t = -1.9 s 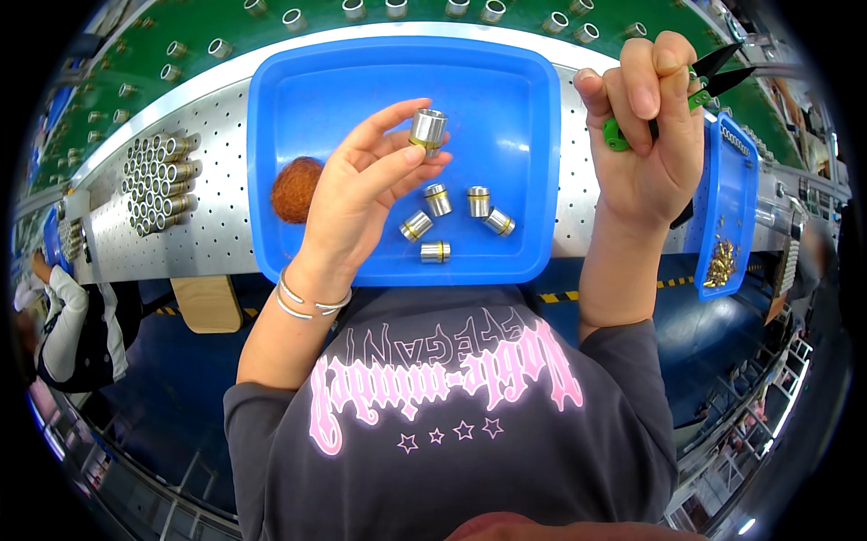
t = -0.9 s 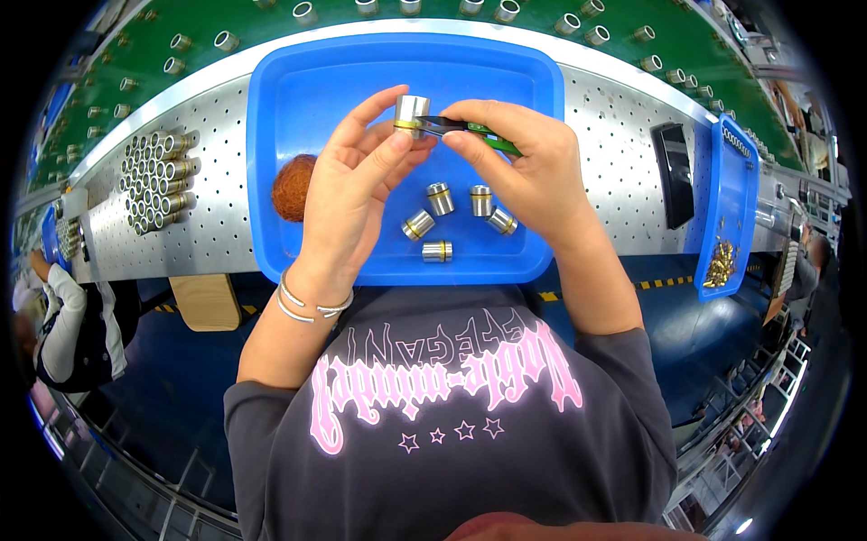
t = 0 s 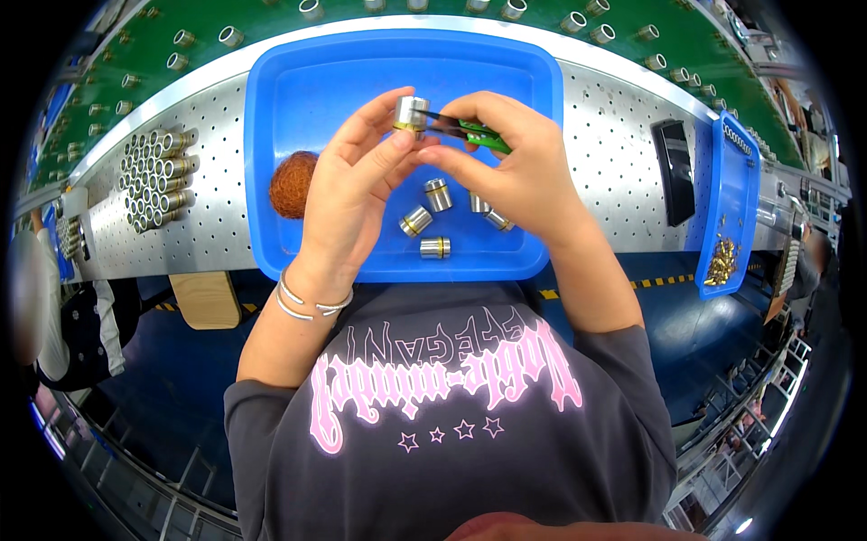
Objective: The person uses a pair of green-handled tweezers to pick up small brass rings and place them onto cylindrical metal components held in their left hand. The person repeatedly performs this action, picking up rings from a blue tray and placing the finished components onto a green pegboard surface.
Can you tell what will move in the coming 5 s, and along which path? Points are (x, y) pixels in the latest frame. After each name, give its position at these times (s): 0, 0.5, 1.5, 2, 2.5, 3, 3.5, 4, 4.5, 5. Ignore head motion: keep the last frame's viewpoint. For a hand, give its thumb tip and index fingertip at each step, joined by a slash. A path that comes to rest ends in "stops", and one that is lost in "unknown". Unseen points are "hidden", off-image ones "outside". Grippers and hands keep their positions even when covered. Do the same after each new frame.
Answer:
green-handled snips: (467, 131) (482, 120) (506, 112) (468, 136) (471, 139) (491, 126) (522, 117) (701, 464) (675, 472) (657, 417)
metal fitting with brass ring: (410, 115) (417, 120) (415, 124) (404, 115) (412, 120) (419, 125) (308, 59) (323, 23) outside outside
left hand: (405, 128)/(407, 92) (399, 126)/(411, 94) (416, 140)/(425, 97) (417, 138)/(406, 87) unknown
right hand: (439, 145)/(446, 125) (456, 122)/(459, 113) (474, 114)/(479, 85) (448, 142)/(450, 120) (447, 144)/(451, 125) (453, 141)/(467, 130) (513, 110)/(501, 79) outside outside (609, 498)/outside

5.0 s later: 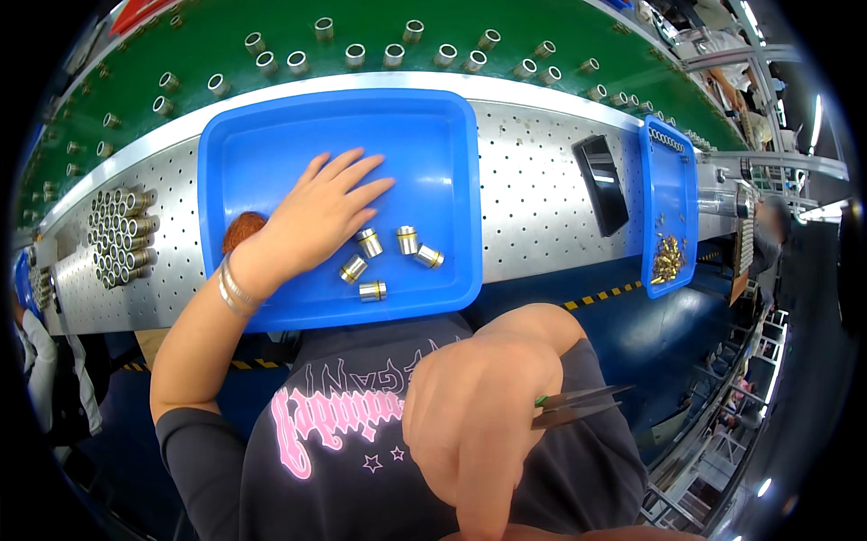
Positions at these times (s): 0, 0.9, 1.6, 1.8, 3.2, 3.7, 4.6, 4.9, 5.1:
green-handled snips: (562, 404) (588, 62) (532, 37) (484, 25) hidden (184, 126) (364, 286) (481, 254) (527, 212)
bunch of metal fittings: hidden hidden hidden hidden (171, 153) (171, 194) hidden hidden hidden
metal fitting with brass ring: (368, 243) (368, 243) (368, 243) (368, 243) (368, 243) (368, 243) (369, 238) (410, 244) (410, 244)
left hand: (364, 211)/(387, 182) (296, 215)/(304, 204) (240, 46)/(238, 25) (272, 59)/(263, 43) (169, 180)/(164, 150) (165, 179)/(154, 154) (338, 252)/(379, 207) (298, 272)/(299, 250) (310, 282)/(321, 202)
right hand: (526, 480)/(464, 531) (592, 66)/(599, 63) (520, 58)/(524, 33) (473, 51)/(478, 23) (188, 172)/(173, 138) (185, 162)/(173, 136) (368, 292)/(358, 270) (460, 246)/(457, 223) (507, 209)/(513, 186)

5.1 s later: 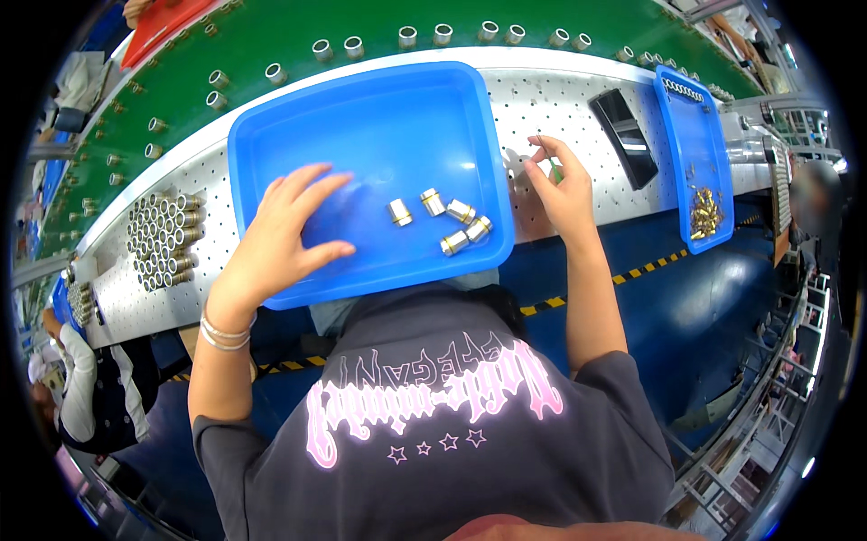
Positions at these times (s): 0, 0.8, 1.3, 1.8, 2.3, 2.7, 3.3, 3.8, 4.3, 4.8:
green-handled snips: (550, 166) (527, 150) (546, 145) (543, 130) (538, 139) (531, 140) (518, 147) stops
metal fitting with brass ring: (400, 212) (400, 212) (400, 212) (400, 212) (400, 212) (415, 205) (377, 198) (500, 149) (582, 125) (577, 125)
metal fitting with brass ring: (454, 242) (454, 242) (454, 242) (454, 242) (454, 242) (454, 242) (454, 242) (454, 242) (427, 251) (415, 229)
copper-brown scouring ball: (268, 223) (272, 228) (275, 240) (278, 253) stops
left hand: (343, 254)/(345, 176) (339, 236)/(328, 236) (318, 258)/(314, 247) (284, 173)/(306, 157) (336, 222)/(333, 197) (411, 223)/(419, 196) (384, 210)/(381, 181) (385, 247)/(390, 217) (418, 261)/(426, 241) (411, 248)/(422, 219)
right hand: (530, 166)/(533, 144) (516, 149)/(514, 140) (530, 136)/(532, 131) (532, 128)/(538, 122) (527, 136)/(535, 130) (524, 140)/(529, 129) (395, 222)/(373, 182) (428, 194)/(426, 164) (570, 123)/(589, 112) (461, 212)/(457, 192)

